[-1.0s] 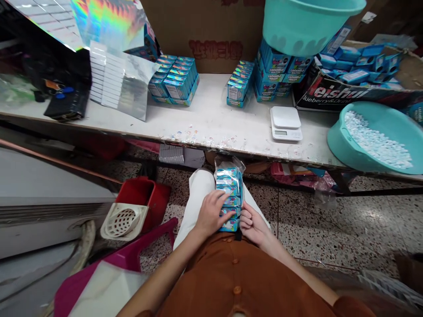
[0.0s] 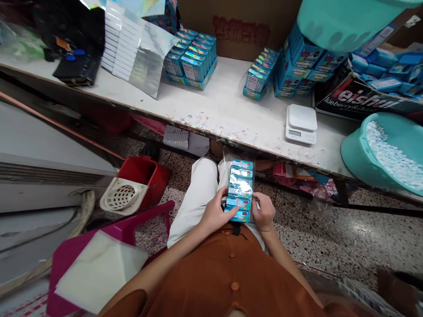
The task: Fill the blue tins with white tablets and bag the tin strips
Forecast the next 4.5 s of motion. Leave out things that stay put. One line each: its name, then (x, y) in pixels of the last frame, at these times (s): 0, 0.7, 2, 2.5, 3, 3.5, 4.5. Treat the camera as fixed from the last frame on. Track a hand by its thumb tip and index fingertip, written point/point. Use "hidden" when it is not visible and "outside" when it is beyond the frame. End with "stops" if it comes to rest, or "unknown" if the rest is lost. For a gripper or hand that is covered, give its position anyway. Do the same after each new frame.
strip of blue tins in clear bag: (240, 190) (236, 190) (240, 201) (242, 198) (237, 194) (223, 149) (269, 34)
left hand: (237, 206)/(231, 187) (226, 197)/(225, 195) (227, 232)/(222, 235) (220, 229)/(220, 231) (236, 210)/(238, 194) (214, 164)/(215, 152) (265, 33)/(257, 34)
right hand: (254, 199)/(252, 194) (244, 198)/(246, 204) (245, 237)/(251, 246) (248, 240)/(253, 243) unknown

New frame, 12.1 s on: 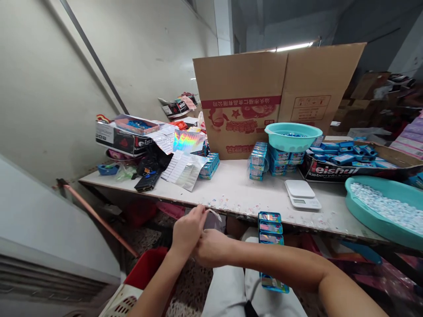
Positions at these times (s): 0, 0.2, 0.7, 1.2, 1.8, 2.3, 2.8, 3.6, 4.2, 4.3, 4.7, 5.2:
strip of blue tins: (272, 249) (272, 249) (272, 249) (272, 249) (272, 249) (272, 249) (270, 259) (267, 254) (261, 253) (261, 252) (266, 251) (267, 249)
clear plastic bag: (210, 225) (206, 229) (227, 198) (258, 168) (262, 191) (260, 192) (255, 201) (256, 202) (256, 201) (257, 201) stops
left hand: (206, 212)/(203, 214) (207, 213)/(204, 215) (220, 213)/(224, 214) (240, 177)/(239, 168) (254, 207)/(252, 200) (253, 215)/(248, 207) (250, 219)/(244, 213) (250, 232)/(249, 223) (244, 226)/(246, 219) (245, 224)/(246, 218) (248, 220)/(248, 217) (249, 218)/(250, 216)
right hand: (197, 255)/(198, 254) (214, 225)/(211, 226) (245, 196)/(236, 188) (273, 177)/(267, 164) (277, 211)/(272, 201) (277, 216)/(274, 204) (273, 219)/(270, 214) (276, 229)/(270, 224) (273, 224)/(278, 223) (274, 222)/(279, 218) (273, 219)/(270, 215) (270, 214)/(268, 214)

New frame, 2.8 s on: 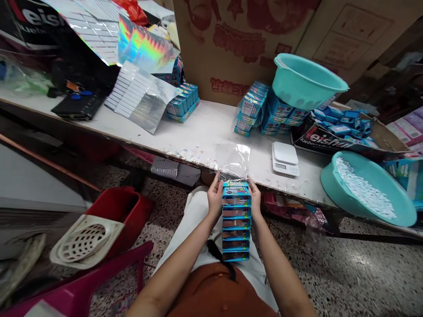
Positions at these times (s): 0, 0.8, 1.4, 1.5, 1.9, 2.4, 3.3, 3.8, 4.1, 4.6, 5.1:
strip of blue tins: (236, 220) (234, 214) (228, 212) (228, 212) (234, 213) (235, 213) (240, 215) (239, 215) (241, 213) (243, 213) (233, 211)
clear plastic bag: (233, 162) (235, 162) (235, 162) (236, 161) (239, 161) (239, 160) (246, 161) (246, 161) (248, 161) (249, 165) (241, 170)
left hand: (223, 181)/(218, 172) (220, 191)/(222, 183) (216, 185)/(219, 178) (217, 183)/(219, 177) (221, 181)/(221, 177) (222, 180)/(224, 177) (227, 186)/(229, 182) (227, 186)/(228, 184) (230, 183)/(231, 183) (232, 198)/(232, 196) (224, 193)/(222, 183)
right hand: (248, 183)/(246, 176) (249, 192)/(244, 186) (247, 187)/(252, 186) (249, 185)/(255, 182) (249, 183)/(247, 179) (247, 179)/(245, 178) (255, 187)/(251, 182) (256, 188)/(252, 183) (259, 189)/(255, 184) (259, 204)/(257, 198) (253, 194)/(255, 189)

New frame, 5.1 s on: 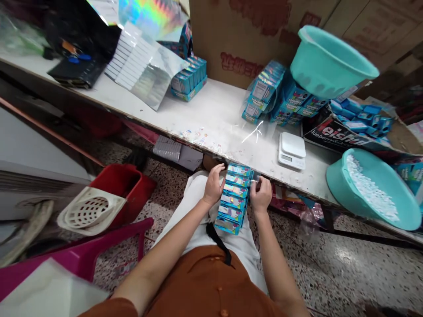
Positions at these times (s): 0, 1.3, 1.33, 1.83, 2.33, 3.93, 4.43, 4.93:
strip of blue tins: (234, 197) (233, 215) (234, 214) (233, 219) (235, 220) (232, 216) (201, 166) (232, 72)
clear plastic bag: (246, 157) (237, 201) (237, 201) (236, 209) (236, 215) (233, 211) (203, 162) (233, 71)
left hand: (226, 178)/(225, 169) (217, 218)/(220, 220) (218, 218)/(220, 220) (214, 233)/(208, 241) (212, 242)/(205, 249) (227, 229)/(233, 216) (195, 183)/(204, 174) (228, 79)/(226, 85)
right hand: (255, 182)/(258, 178) (247, 223)/(243, 227) (247, 222)/(243, 225) (247, 243)/(247, 254) (244, 249)/(244, 261) unknown

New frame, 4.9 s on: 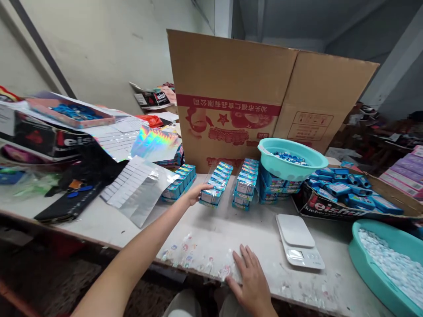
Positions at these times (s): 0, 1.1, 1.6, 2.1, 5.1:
strip of blue tins: (217, 182) (222, 186) (231, 183) stops
strip of blue tins: (180, 181) (180, 181) (180, 181) (181, 183) outside
clear plastic bag: (217, 181) (222, 186) (231, 183) stops
left hand: (214, 186)/(214, 187) (222, 183)/(223, 186) (219, 185)/(217, 185) (183, 200)/(164, 196) outside
right hand: (231, 278)/(234, 254) (231, 275)/(234, 253) (231, 275)/(233, 252) (232, 276)/(235, 252) outside

